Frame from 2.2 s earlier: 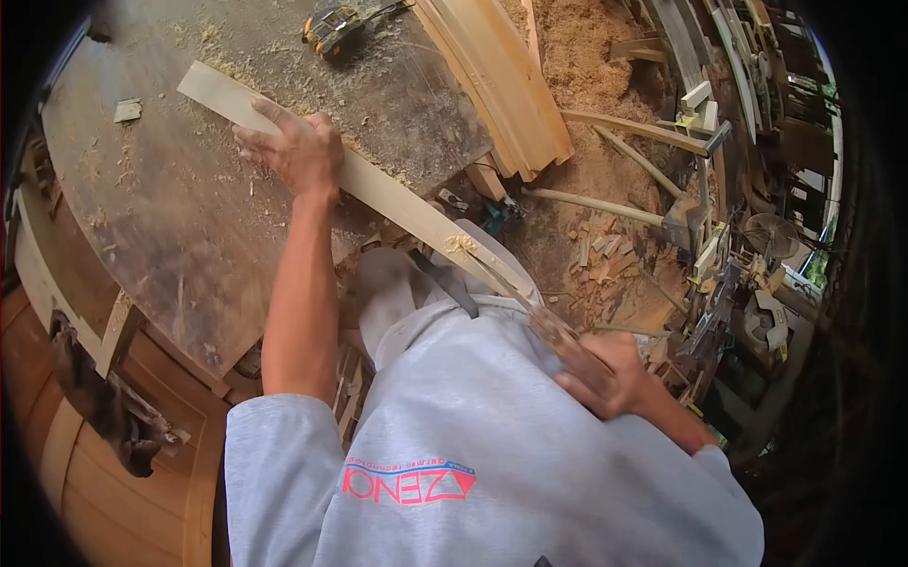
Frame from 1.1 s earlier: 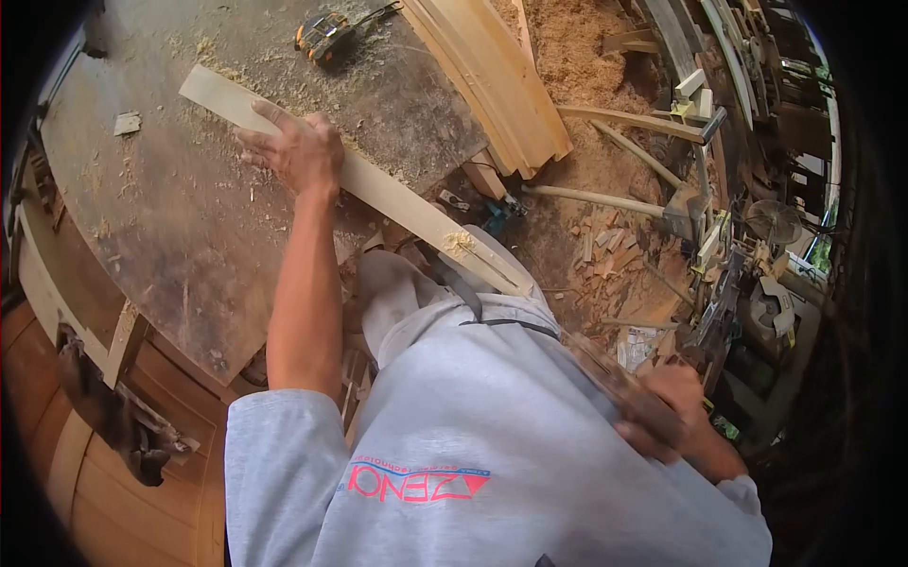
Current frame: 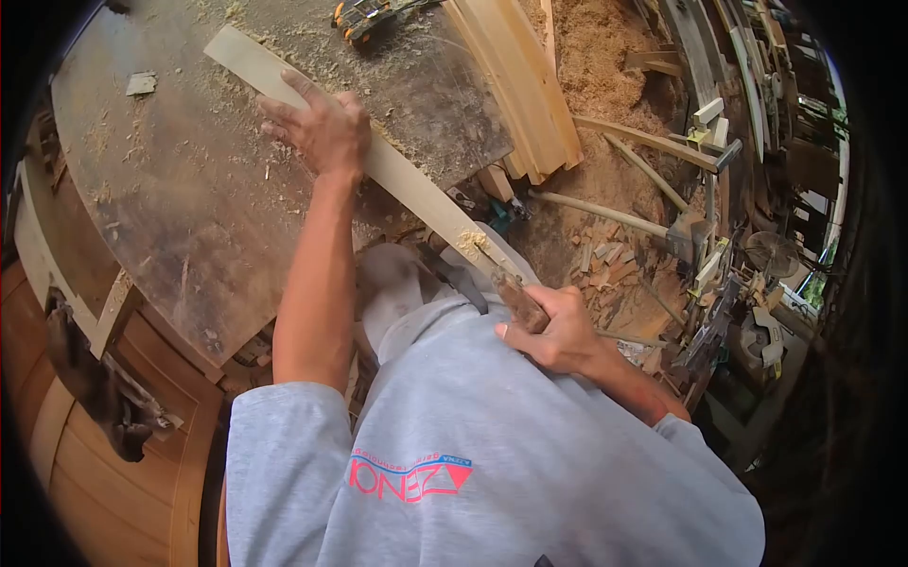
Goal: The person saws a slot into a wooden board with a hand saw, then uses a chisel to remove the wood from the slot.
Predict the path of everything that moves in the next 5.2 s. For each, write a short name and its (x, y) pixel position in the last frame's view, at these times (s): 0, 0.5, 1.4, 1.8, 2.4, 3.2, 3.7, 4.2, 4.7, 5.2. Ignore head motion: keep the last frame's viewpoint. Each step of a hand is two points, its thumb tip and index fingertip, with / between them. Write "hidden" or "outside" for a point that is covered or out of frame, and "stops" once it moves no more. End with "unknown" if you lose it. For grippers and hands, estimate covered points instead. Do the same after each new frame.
hand saw with wooden handle: (511, 289) (517, 299) (530, 279) (589, 352) (522, 282) (614, 345) (620, 354) (622, 369) (619, 359) (615, 331)
long pale wooden board: (380, 162) (385, 163) (384, 158) (386, 156) (385, 154) (387, 152) (388, 150) (392, 149) (390, 144) (393, 140)
left hand: (341, 92)/(286, 71) (341, 87)/(285, 68) (343, 83)/(284, 66) (348, 81)/(288, 64) (346, 79)/(288, 61) (353, 76)/(295, 55) (355, 73)/(296, 52) (351, 70)/(297, 50) (357, 70)/(303, 44) (362, 65)/(306, 40)
right hand: (509, 326)/(526, 318) (514, 347)/(540, 334) (535, 317)/(551, 314) (611, 426)/(631, 405) (524, 328)/(542, 318) (654, 427)/(668, 413) (634, 414)/(635, 370) (640, 456)/(652, 425) (655, 453)/(667, 430) (645, 417)/(657, 394)

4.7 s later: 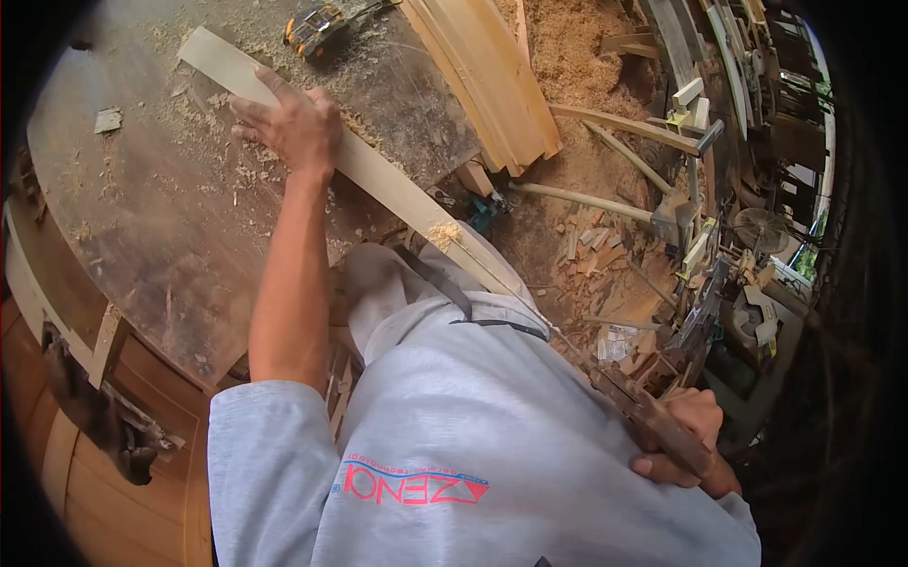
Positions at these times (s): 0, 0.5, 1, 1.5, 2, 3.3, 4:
hand saw with wooden handle: (593, 367) (589, 338) (581, 333) (580, 327) (574, 319) (485, 246) (461, 260)
long pale wooden board: (353, 157) (355, 153) (354, 147) (355, 145) (357, 146) (360, 140) (365, 135)
left hand: (314, 85)/(257, 66) (318, 80)/(260, 61) (322, 74)/(268, 53) (321, 75)/(266, 52) (323, 75)/(270, 52) (327, 69)/(276, 44) (328, 66)/(280, 42)
right hand: (632, 461)/(646, 437) (623, 424)/(635, 400) (622, 430)/(637, 399) (615, 415)/(628, 391) (613, 404)/(631, 381) (477, 272)/(490, 265) (479, 264)/(483, 262)

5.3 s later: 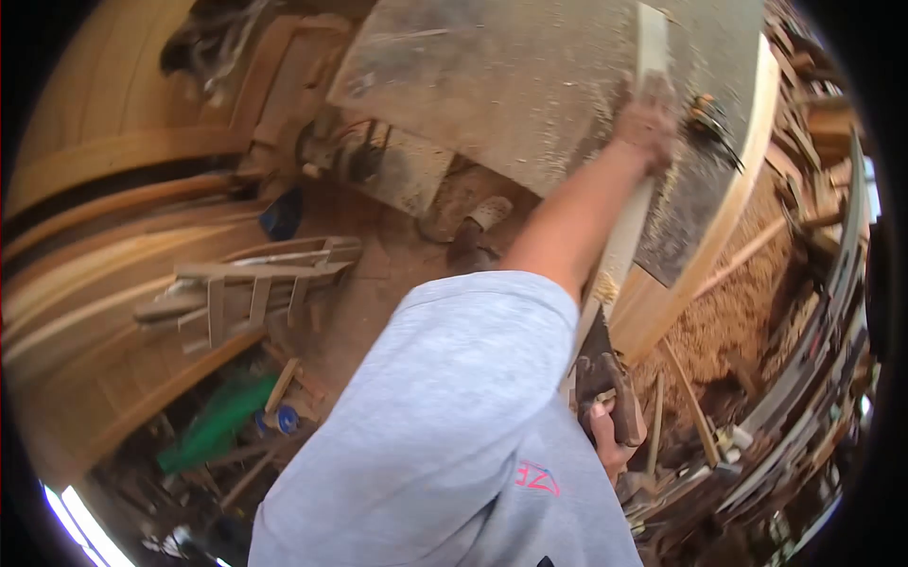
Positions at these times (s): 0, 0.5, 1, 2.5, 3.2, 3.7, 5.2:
hand saw with wooden handle: (599, 366) (592, 473) (628, 426) (646, 408) (644, 335) (641, 336) (671, 366)
left hand: (663, 138)/(668, 90) (665, 132)/(653, 73) (672, 136)/(672, 85) (676, 138)/(685, 94) (676, 142)/(686, 98) (677, 142)/(685, 97) (683, 146)/(693, 106)
right hand: (602, 366)/(612, 364) (569, 534)/(573, 535) (606, 479)/(615, 477) (631, 461)/(636, 467) (623, 366)/(632, 390) (618, 371)/(626, 384) (641, 416)/(655, 427)

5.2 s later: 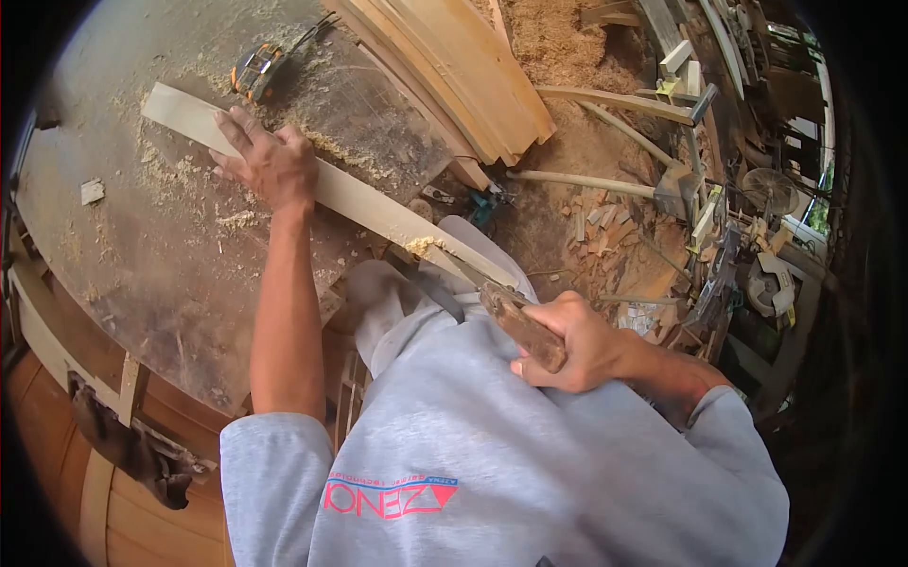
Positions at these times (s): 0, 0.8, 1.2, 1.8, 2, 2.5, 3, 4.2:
hand saw with wooden handle: (497, 298) (499, 299) (556, 318) (521, 312) (482, 282) (468, 285) (688, 442) (681, 292)
long pale wooden board: (333, 187) (332, 186) (333, 186) (331, 184) (333, 182) (332, 181) (343, 182) (374, 204)
left hand: (284, 124)/(236, 103) (282, 121)/(233, 103) (283, 122)/(232, 103) (283, 121)/(232, 103) (281, 119)/(231, 99) (281, 116)/(234, 94) (285, 120)/(239, 95) (427, 248)/(424, 247)
right hand: (513, 379)/(541, 356) (538, 389)/(558, 369) (585, 415)/(602, 393) (552, 381)/(571, 370) (497, 323)/(524, 322) (463, 316)/(494, 312) (758, 536)/(765, 508) (702, 297)/(697, 297)

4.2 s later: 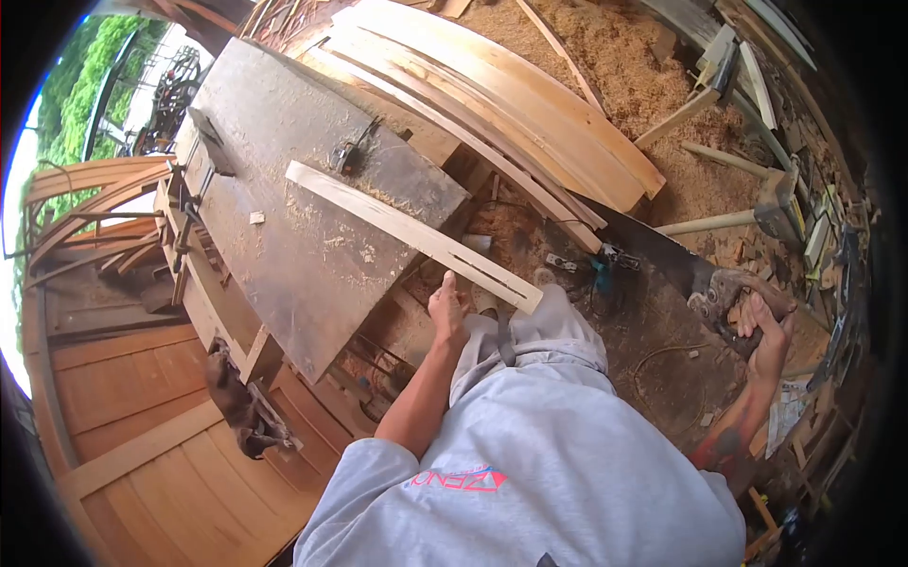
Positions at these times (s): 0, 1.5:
hand saw with wooden handle: (678, 265) (312, 199)
long pale wooden board: (411, 232) (299, 297)
left hand: (453, 267)/(463, 272) (322, 338)/(347, 350)
right hand: (759, 290)/(756, 295) (368, 217)/(375, 224)

